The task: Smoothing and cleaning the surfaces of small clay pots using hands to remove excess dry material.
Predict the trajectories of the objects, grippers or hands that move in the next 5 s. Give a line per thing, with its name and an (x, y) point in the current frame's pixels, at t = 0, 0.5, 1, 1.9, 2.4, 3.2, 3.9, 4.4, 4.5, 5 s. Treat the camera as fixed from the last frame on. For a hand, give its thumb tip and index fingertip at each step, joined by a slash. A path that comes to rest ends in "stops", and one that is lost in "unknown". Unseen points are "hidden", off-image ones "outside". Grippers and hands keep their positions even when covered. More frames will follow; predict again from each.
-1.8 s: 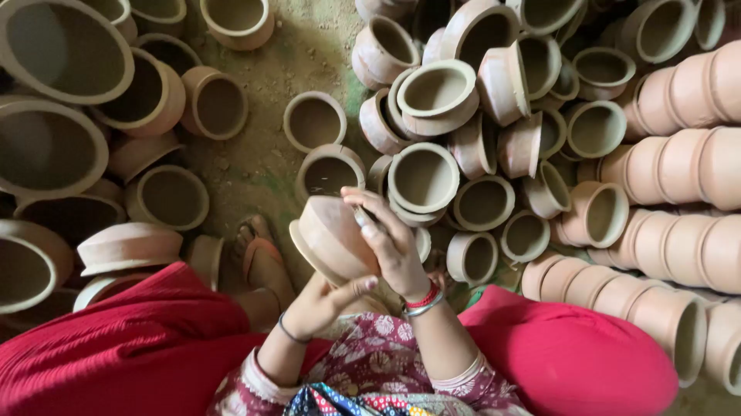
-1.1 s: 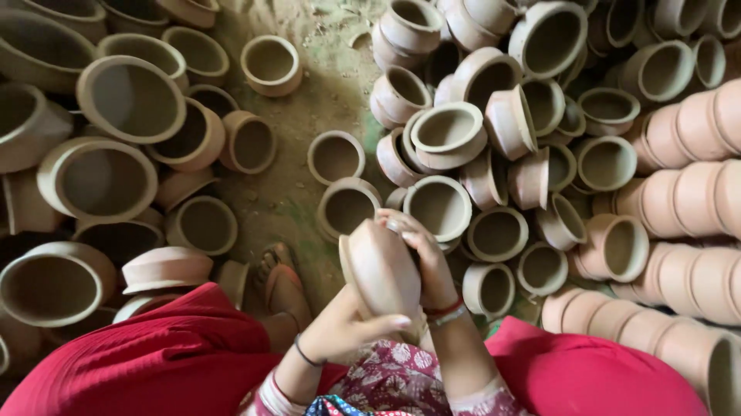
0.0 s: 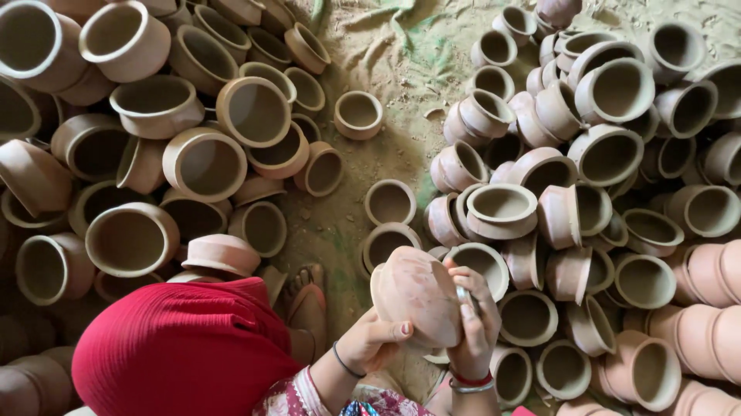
small clay pot: (416, 296) (408, 301) (429, 325) (409, 293) (422, 314) (400, 283) (405, 282) (407, 304) (405, 301) (427, 305)
metal ring scraper: (465, 299) (447, 305) (449, 304) (451, 301) (449, 303) (445, 306) (436, 329) (448, 304) (450, 298) (439, 309)
left hand: (407, 326)/(434, 280) (430, 347)/(443, 315) (432, 401)/(437, 378) (390, 290)/(430, 267) (439, 378)/(446, 365) (403, 305)/(420, 267) (384, 322)/(414, 278) (420, 368)/(432, 343) (418, 365)/(425, 350) (402, 312)/(411, 320)
right hand: (466, 308)/(455, 279) (444, 298)/(430, 273) (444, 281)/(419, 270) (448, 298)/(449, 267) (454, 287)/(437, 258) (436, 301)/(439, 270) (419, 329)/(428, 308) (447, 299)/(447, 268) (446, 291)/(438, 272) (468, 276)/(449, 258)

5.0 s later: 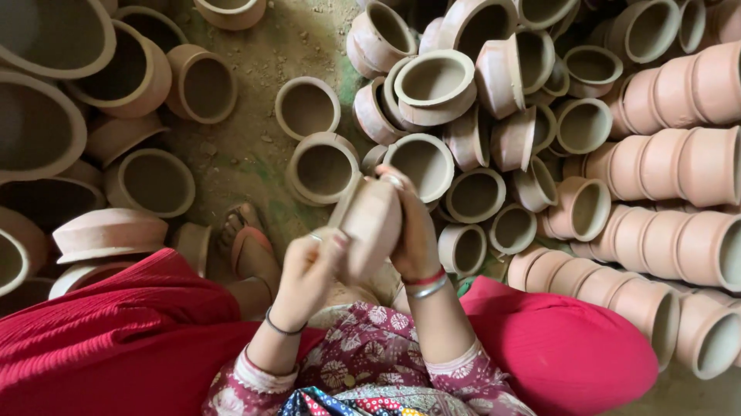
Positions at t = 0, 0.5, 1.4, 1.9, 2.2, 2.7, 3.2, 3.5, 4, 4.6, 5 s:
small clay pot: (366, 226) (351, 211) (359, 222) (320, 212) (324, 200) (359, 227) (326, 202) (331, 203) (331, 211) (327, 221) (350, 222)
metal ring scraper: (372, 234) (360, 253) (348, 236) (343, 228) (344, 221) (337, 245) (331, 267) (335, 252) (348, 233) (377, 225) (400, 189)
left hand: (338, 242)/(353, 247) (304, 207)/(343, 207) (349, 223)/(358, 246) (294, 200)/(317, 217) (287, 197)/(321, 213) (353, 222)/(351, 251) (276, 189)/(313, 182) (285, 198)/(317, 195) (291, 204)/(325, 198) (306, 228)/(319, 231) (349, 235)/(333, 258)
right hand: (404, 184)/(382, 168) (334, 252)/(367, 223) (352, 223)/(365, 185) (334, 230)/(344, 205) (324, 221)/(348, 189) (391, 176)/(383, 179) (310, 285)/(334, 241) (308, 268)/(340, 222) (333, 230)/(355, 200) (373, 248)/(356, 213) (404, 184)/(391, 166)

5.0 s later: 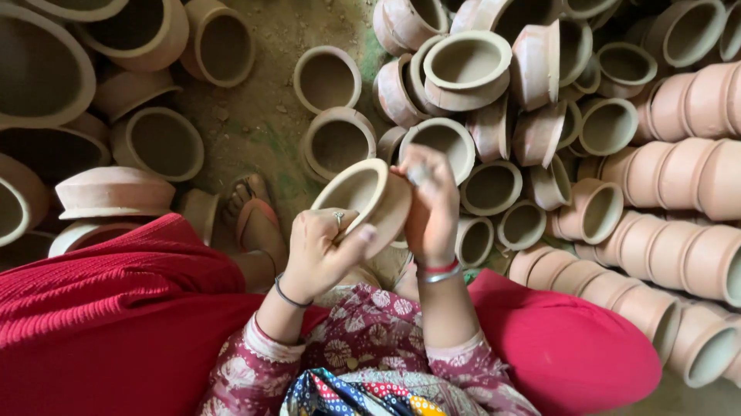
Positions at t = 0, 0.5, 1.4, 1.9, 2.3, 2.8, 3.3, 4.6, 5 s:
small clay pot: (365, 208) (359, 208) (384, 211) (324, 201) (310, 204) (318, 196) (365, 201) (251, 159) outside
metal ring scraper: (419, 177) (416, 208) (427, 167) (372, 245) (360, 227) (355, 229) hidden (382, 166) hidden
left hand: (365, 221)/(345, 243) (364, 207)/(351, 241) (392, 231)/(363, 248) (274, 170)/(345, 171) (303, 185)/(346, 178) (311, 174)/(361, 174) (389, 227)/(389, 232) (307, 169)/(289, 158) outside/(239, 2)
right hand: (424, 172)/(411, 152) (409, 219)/(397, 186) (438, 178)/(421, 146) (354, 259)/(366, 218) (347, 245)/(346, 203) (360, 251)/(336, 213) (382, 189)/(375, 166) (382, 167)/(381, 136) (382, 326)/(387, 314)

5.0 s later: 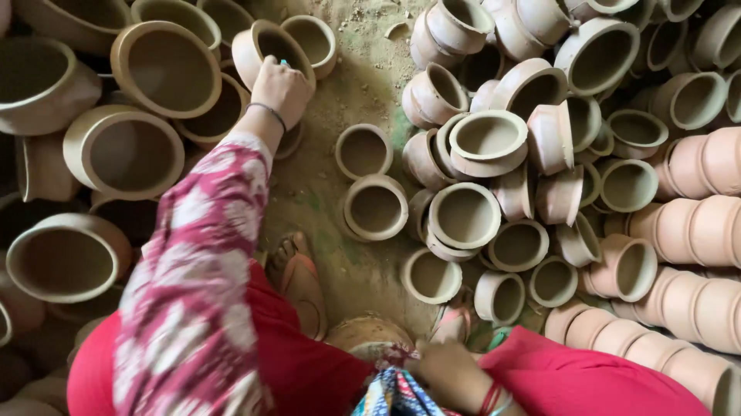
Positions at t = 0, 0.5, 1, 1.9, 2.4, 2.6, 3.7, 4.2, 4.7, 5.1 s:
small clay pot: (273, 60) (261, 48) (260, 49) (251, 61) stops
small clay pot: (364, 153) (364, 153) (364, 153) (355, 143) (459, 259) (454, 268) (451, 329) (433, 344) (425, 358) (429, 345)
metal ring scraper: hidden hidden hidden (437, 334) hidden hidden (484, 277) (474, 284) (478, 284) (470, 288)
left hand: (296, 90)/(290, 94) (274, 78)/(270, 80) (269, 81)/(263, 66) (342, 136)/(344, 137) (437, 189)/(419, 198) (412, 236)/(401, 208) (397, 281)/(429, 253) (401, 290)/(442, 269) (413, 303)/(453, 296) (413, 288)/(447, 279)
right hand: (418, 386)/(422, 373) (417, 368)/(421, 370) (412, 367)/(409, 364) (431, 352)/(423, 324) (480, 235)/(459, 220) (487, 242)/(475, 213) (481, 286)/(471, 256) (462, 284)/(454, 262) (488, 292)/(472, 263) (447, 292)/(457, 271)

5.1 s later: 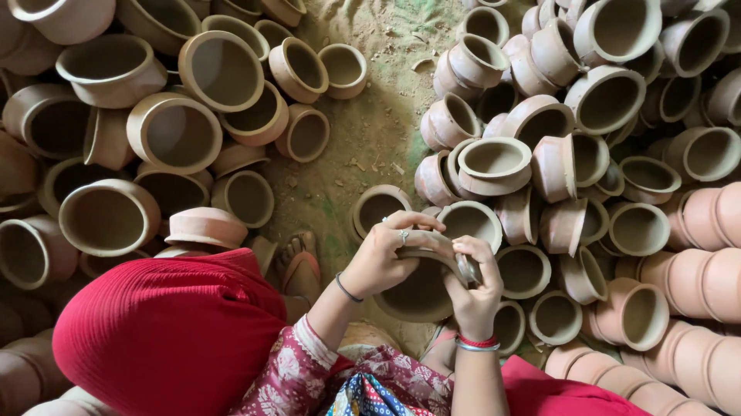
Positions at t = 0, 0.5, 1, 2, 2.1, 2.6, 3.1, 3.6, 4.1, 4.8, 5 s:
small clay pot: (417, 277) (444, 271) (406, 293) (433, 257) (442, 245) (410, 293) (424, 261) (434, 251) (444, 269) (438, 278) (441, 263)
metal ring scraper: (467, 268) (497, 268) (441, 271) (481, 261) (495, 261) (440, 271) (465, 253) (479, 249) (495, 244) (492, 251) (469, 270)
left hand: (413, 258)/(444, 248) (409, 270)/(447, 222) (389, 279)/(426, 233) (405, 242)/(411, 208) (409, 255)/(409, 211) (393, 278)/(422, 243) (389, 258)/(423, 210) (424, 225)/(421, 199) (416, 242)/(416, 262) (417, 242)/(407, 269) (414, 234)/(402, 269)
right hand: (445, 271)/(456, 250) (474, 270)/(496, 246) (438, 278)/(429, 256) (455, 268)/(464, 243) (463, 264)/(485, 241) (445, 280)/(433, 258) (457, 262)/(467, 231) (446, 248)/(429, 224) (499, 254)/(495, 215) (484, 272)/(474, 247) (474, 251)/(485, 232)

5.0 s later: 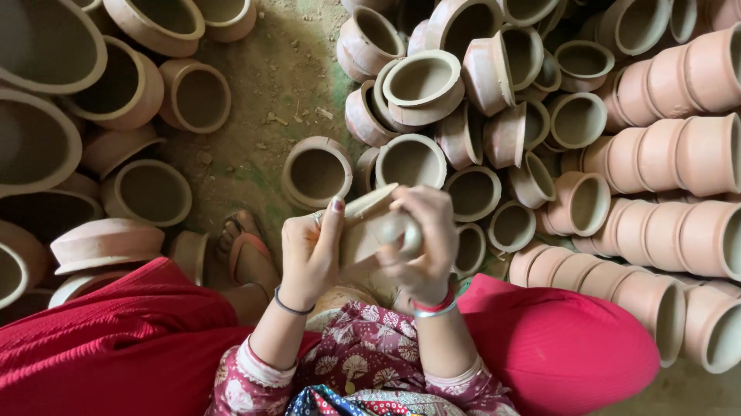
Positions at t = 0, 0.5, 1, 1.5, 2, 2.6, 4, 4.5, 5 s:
small clay pot: (370, 231) (348, 217) (355, 212) (348, 214) (364, 233) (356, 211) (334, 202) (309, 197) (356, 220)
metal ring scraper: (399, 235) (378, 235) (389, 253) (373, 246) (379, 208) (408, 209) (368, 243) (362, 240) (427, 196)
left hand: (336, 205)/(335, 245) (341, 208)/(341, 244) (301, 189)/(315, 229) (305, 179)/(325, 202) (363, 208)/(359, 221) (368, 204)/(362, 191) (296, 184)/(307, 203) (240, 182)/(272, 189) (312, 259)/(354, 189)
right hand: (398, 212)/(408, 185) (356, 237)/(378, 202) (363, 262)/(385, 217) (351, 242)/(366, 216) (365, 214)/(375, 182) (401, 225)/(417, 177) (339, 251)/(374, 203) (342, 242)/(361, 216) (447, 210)/(426, 169)

